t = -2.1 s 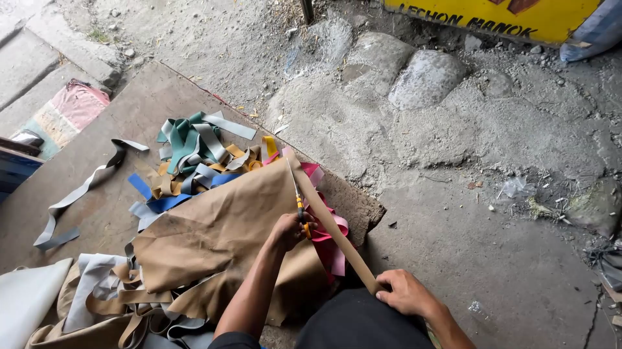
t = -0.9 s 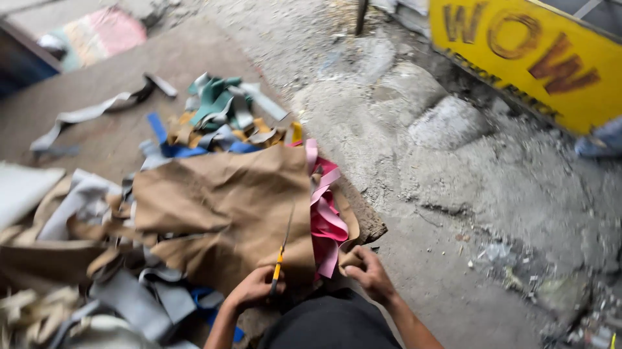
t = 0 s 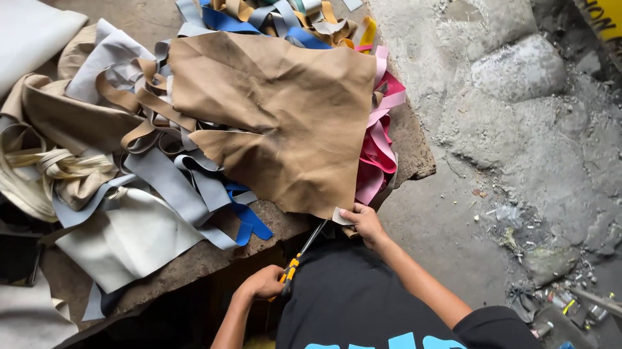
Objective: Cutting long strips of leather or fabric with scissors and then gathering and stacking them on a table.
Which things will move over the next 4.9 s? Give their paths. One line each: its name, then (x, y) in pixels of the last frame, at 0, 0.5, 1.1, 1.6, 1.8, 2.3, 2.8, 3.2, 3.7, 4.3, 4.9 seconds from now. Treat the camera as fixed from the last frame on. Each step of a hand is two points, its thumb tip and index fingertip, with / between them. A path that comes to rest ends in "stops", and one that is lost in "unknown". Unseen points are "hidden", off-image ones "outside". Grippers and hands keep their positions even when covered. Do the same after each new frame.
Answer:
yellow-handled scissors: (294, 263) (322, 253) (338, 242) (343, 217) (345, 207) (355, 171) (369, 143) (380, 121) (390, 98) (330, 148) (310, 175)
tan leather sheet: (287, 121) (287, 122) (295, 127) (296, 131) (297, 126) (296, 117) (303, 106) (300, 98) (293, 90) (302, 111) (309, 118)
tan leather strip: (343, 217) (344, 230) (342, 229) (342, 233) hidden hidden hidden hidden hidden hidden (401, 177)
tan leather strip: hidden hidden hidden (344, 201) (346, 192) (353, 176) (366, 166) (377, 161) (382, 157) (398, 149) (410, 139)
left hand: (285, 289)/(279, 287) (324, 285)/(318, 281) (351, 274)/(346, 276) (351, 246)/(344, 250) (352, 237)/(342, 239) (361, 193)/(353, 197) (366, 163)/(366, 162) (383, 131)/(383, 135) (397, 109)/(395, 112) (337, 172)/(331, 173) (310, 192)/(301, 184)
right hand: (340, 212)/(340, 208) (342, 227)/(340, 217) (343, 235)/(342, 227) (351, 236)/(353, 234) (355, 235)/(358, 233) (365, 238)/(361, 230) (380, 243)/(371, 234) (389, 241)/(382, 232) (392, 241)/(387, 233) (408, 189)/(407, 175) (409, 155)/(411, 141)

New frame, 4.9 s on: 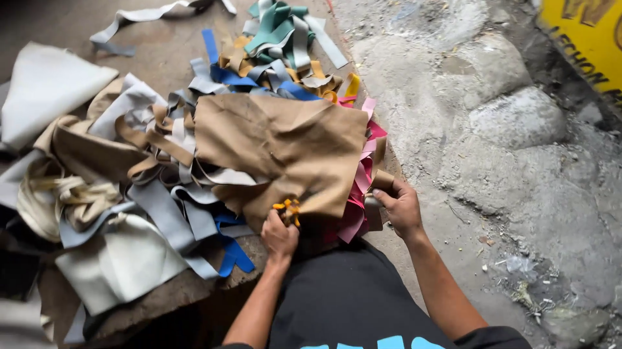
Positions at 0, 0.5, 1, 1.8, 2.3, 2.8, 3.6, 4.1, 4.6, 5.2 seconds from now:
yellow-handled scissors: (288, 207) (274, 188) (297, 233) (264, 183) (4, 162) (262, 252) (288, 322) (326, 292) (333, 287) (343, 291)
tan leather sheet: (287, 155) (276, 142) (286, 155) (286, 155) (286, 155) (283, 161) (287, 167) (304, 178) (317, 179) (320, 177)
tan leather strip: (373, 213) (408, 143) (332, 174) (313, 215) (70, 131) (106, 157) stops
tan leather strip: (382, 177) (422, 126) (322, 207) (302, 202) (177, 153) (187, 153) stops
left hand: (287, 224)/(279, 216) (283, 210)/(267, 199) (336, 247)/(313, 228) (285, 200)/(280, 190) (54, 154)/(4, 173) (284, 266)/(275, 266) outside/(284, 342) (343, 317)/(325, 312) (345, 314)/(337, 315) (354, 316)/(346, 321)
right hand: (370, 190)/(371, 178) (433, 137)/(435, 117) (326, 254)/(320, 249) (316, 204)/(309, 193) (335, 227)/(343, 236) (337, 220)/(342, 210) (335, 260)/(336, 252) (335, 268)/(337, 262) (337, 279)/(338, 273) (339, 275)/(338, 263)

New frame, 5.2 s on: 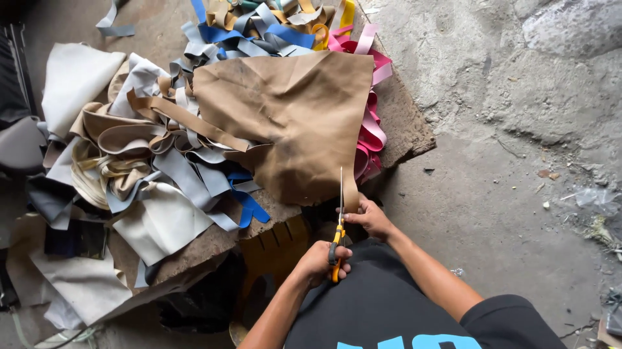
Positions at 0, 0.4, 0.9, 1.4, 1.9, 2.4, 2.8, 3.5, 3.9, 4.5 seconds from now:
yellow-handled scissors: (339, 230) (334, 226) (337, 177) (349, 127) (355, 68) (362, 170) (166, 103) (311, 243) (312, 252) (325, 242)
tan leather sheet: (296, 118) (297, 120) (286, 119) (286, 113) (274, 124) (274, 124) (279, 143) (267, 134) (263, 132) (273, 142)
tan leather strip: (351, 194) (349, 197) (346, 183) (350, 165) (362, 151) (376, 118) (273, 95) (176, 134) stops
left hand: (351, 253)/(343, 257) (344, 248)/(339, 255) (347, 195)/(343, 202) (351, 140)/(353, 143) (359, 82)/(360, 81) (353, 190)/(344, 191) (189, 108)/(179, 98) (312, 271)/(303, 262) (317, 281)/(318, 271) (337, 271)/(334, 277)
right hand: (342, 218)/(342, 207) (338, 218)/(333, 205) (330, 223)/(335, 221) (334, 230)/(331, 214) (338, 226)/(338, 218) (339, 209)/(341, 207) (342, 210)/(343, 200) (324, 181)/(323, 146) (326, 191)/(323, 150) (329, 214)/(338, 170)

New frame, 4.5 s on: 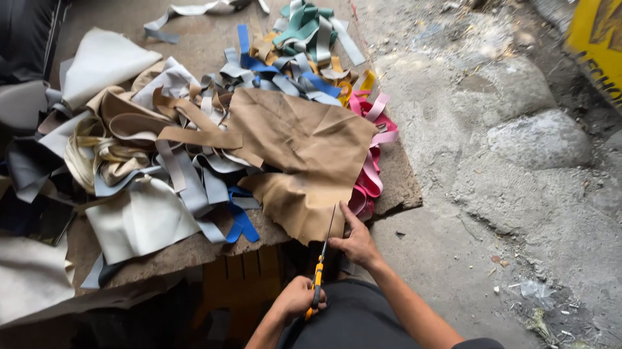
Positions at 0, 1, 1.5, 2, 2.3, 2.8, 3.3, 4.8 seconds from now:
yellow-handled scissors: (319, 268) (322, 251) (324, 240) (326, 232) (333, 209) (345, 188) (354, 167) (285, 283)
tan leather sheet: (306, 160) (305, 162) (301, 158) (300, 158) (298, 151) (301, 138) (306, 136) (306, 148)
tan leather strip: hidden (336, 225) (338, 217) (346, 204) (350, 192) (355, 189) (359, 188) (381, 221)
left hand: (325, 299)/(321, 304) (326, 281)/(324, 281) (325, 268)/(322, 270) (329, 251)/(328, 255) (332, 230)/(331, 237) (348, 200)/(345, 208) (362, 179)/(355, 182) (275, 312)/(269, 312)
right hand: (328, 241)/(343, 203) (334, 224)/(341, 188) (334, 233)/(344, 194) (335, 239)/(353, 198) (329, 232)/(357, 201) (335, 239)/(359, 201) (334, 246)/(342, 214) (341, 214)/(354, 196)

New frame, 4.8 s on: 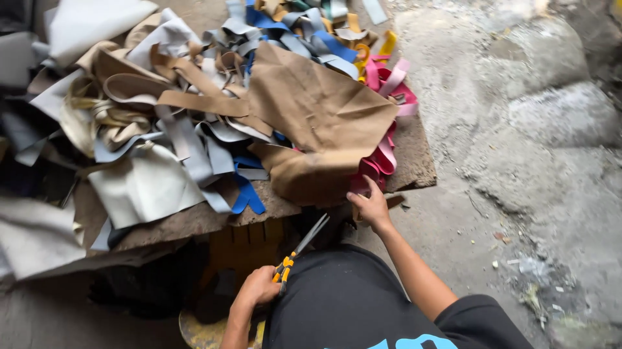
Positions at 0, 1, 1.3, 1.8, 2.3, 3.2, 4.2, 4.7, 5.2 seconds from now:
yellow-handled scissors: (290, 260) (306, 266) (309, 262) (312, 252) (327, 229) (374, 181) (413, 132) (404, 114) (375, 139)
tan leather sheet: (316, 121) (320, 134) (318, 134) (316, 139) (326, 146) (336, 129) (344, 114) (349, 117) (349, 117)
tan leather strip: (391, 203) (339, 245) (332, 249) hidden hidden hidden hidden (418, 253) (385, 158)
tan leather strip: hidden hidden hidden hidden (342, 223) (380, 192) (410, 174) (429, 180) (388, 152)
left hand: (279, 287)/(273, 287) (312, 292)/(302, 292) (316, 288)/(310, 292) (317, 277)/(310, 282) (331, 253)/(321, 256) (374, 199)/(370, 201) (408, 145)/(409, 148) (403, 127)/(407, 131) (371, 185)/(395, 158)
right hand: (349, 193)/(364, 175) (322, 227)/(328, 231) (320, 240)/(327, 242) (320, 250)/(325, 250) (325, 252)/(330, 249) (350, 253)/(354, 251) (374, 246)/(373, 249) (426, 235)/(423, 230) (390, 152)/(386, 153)

